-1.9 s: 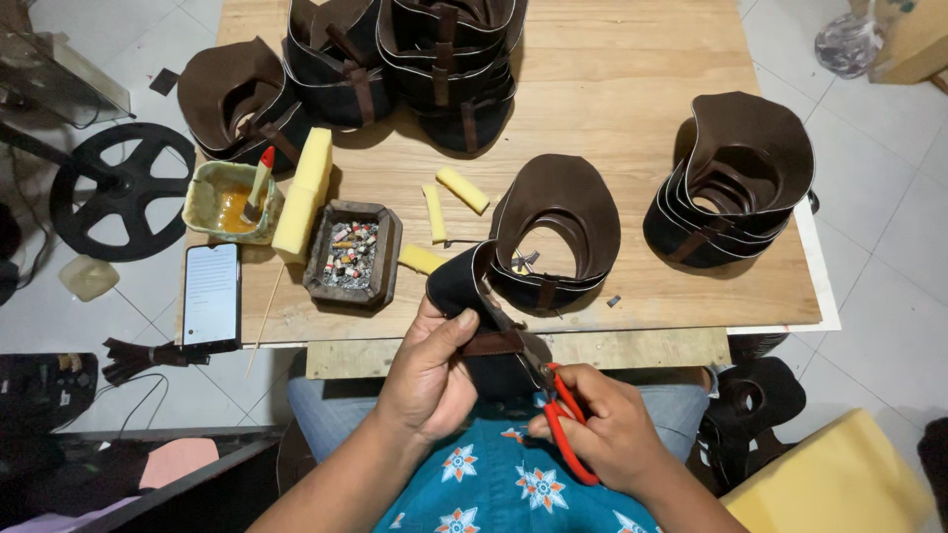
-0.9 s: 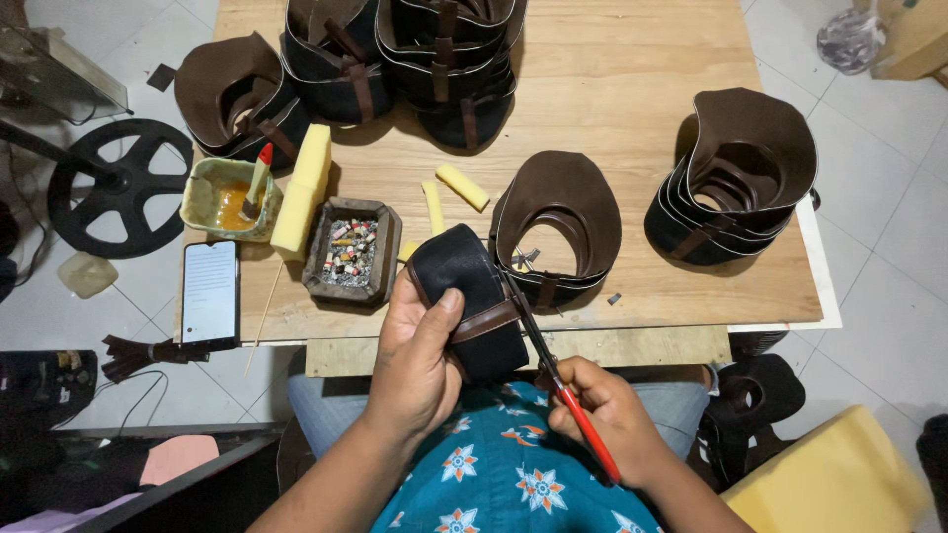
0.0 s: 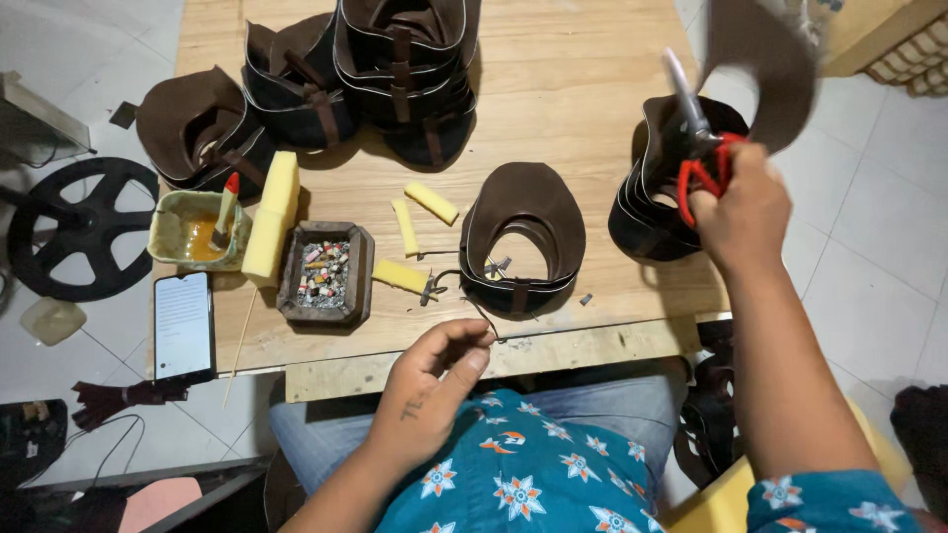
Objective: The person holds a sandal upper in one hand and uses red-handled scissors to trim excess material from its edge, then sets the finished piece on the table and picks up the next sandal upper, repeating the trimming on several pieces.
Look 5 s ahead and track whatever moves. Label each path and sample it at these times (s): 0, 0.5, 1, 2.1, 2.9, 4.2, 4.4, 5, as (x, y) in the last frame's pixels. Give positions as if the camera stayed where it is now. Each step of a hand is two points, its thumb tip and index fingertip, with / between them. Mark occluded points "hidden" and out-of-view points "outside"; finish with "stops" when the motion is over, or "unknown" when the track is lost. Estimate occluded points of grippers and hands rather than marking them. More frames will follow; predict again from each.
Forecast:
red-handled scissors: (699, 145) (530, 267) (529, 254) (530, 348) (530, 374) (522, 372) (522, 374) (598, 293)
black and brown sandal upper: (752, 81) (687, 144) stops
black and brown sandal upper: (521, 237) (521, 237) (501, 224) (344, 234) (372, 253) (381, 254) (373, 248) (429, 275)
left hand: (481, 356)/(485, 330) (487, 362)/(486, 321) (485, 296)/(456, 248) (446, 315)/(432, 266) (449, 318)/(435, 268) (442, 313)/(439, 270) (441, 313)/(430, 266) (476, 345)/(484, 298)
right hand: (703, 188)/(727, 158) (550, 296)/(557, 262) (533, 289)/(551, 255) (545, 379)/(519, 348) (532, 411)/(518, 391) (541, 395)/(516, 403) (531, 406)/(522, 407) (545, 347)/(561, 300)

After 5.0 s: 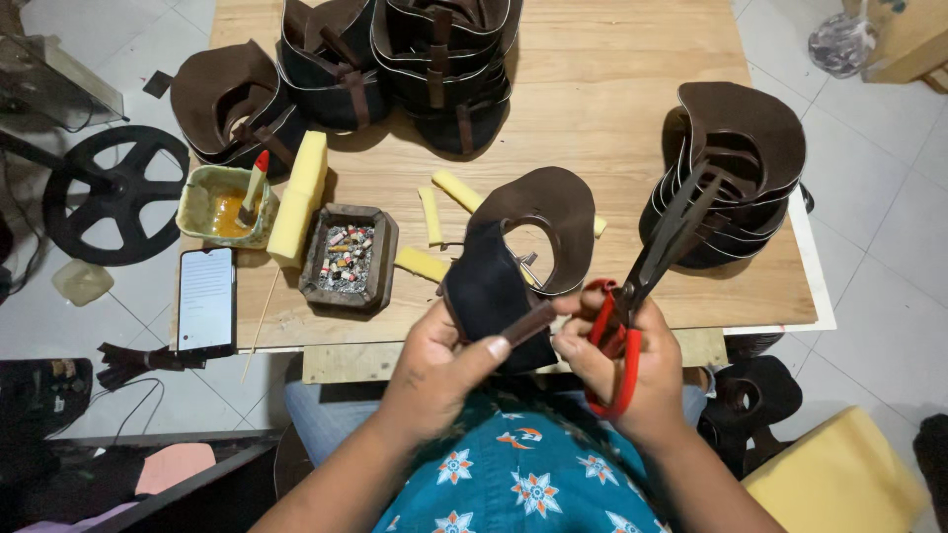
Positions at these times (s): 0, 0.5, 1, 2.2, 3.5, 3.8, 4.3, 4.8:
red-handled scissors: (628, 301) (553, 353) (551, 385) (548, 384) (594, 326) (763, 278) (685, 182) (557, 281)
black and brown sandal upper: (495, 296) (477, 281) (431, 276) (478, 315) (487, 282) (603, 207) (749, 137) (749, 137)
left hand: (499, 346)/(510, 297) (517, 340)/(512, 305) (439, 282)/(427, 246) (496, 329)/(475, 273) (524, 363)/(524, 308) (537, 374)/(519, 294) (498, 360)/(493, 325) (513, 327)/(503, 287)
right hand: (569, 351)/(589, 304) (525, 375)/(544, 329) (547, 429)/(549, 401) (536, 405)/(532, 390) (558, 390)/(569, 340) (674, 306)/(711, 268) (697, 222)/(720, 187) (573, 308)/(581, 272)

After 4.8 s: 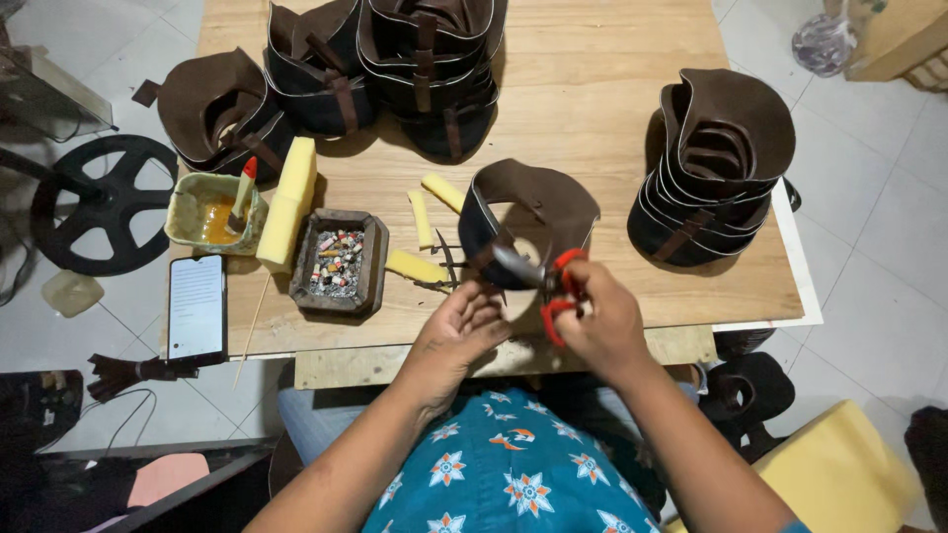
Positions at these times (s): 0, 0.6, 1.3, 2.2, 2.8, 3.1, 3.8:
red-handled scissors: (547, 281) (543, 367) (544, 385) (540, 388) (536, 382) (537, 378) (543, 382)
black and brown sandal upper: (524, 225) (425, 275) (425, 281) (429, 283) (425, 284) (426, 285) (430, 289)
left hand: (504, 327)/(494, 288) (465, 320)/(455, 269) (469, 328)/(465, 283) (459, 326)/(454, 274) (452, 325)/(448, 270) (459, 329)/(458, 277) (434, 316)/(441, 261)
right hand: (564, 308)/(570, 271) (541, 405)/(536, 390) (550, 420)/(534, 413) (543, 421)/(530, 411) (560, 413)/(531, 416) (567, 406)/(531, 417) (548, 418)/(538, 414)

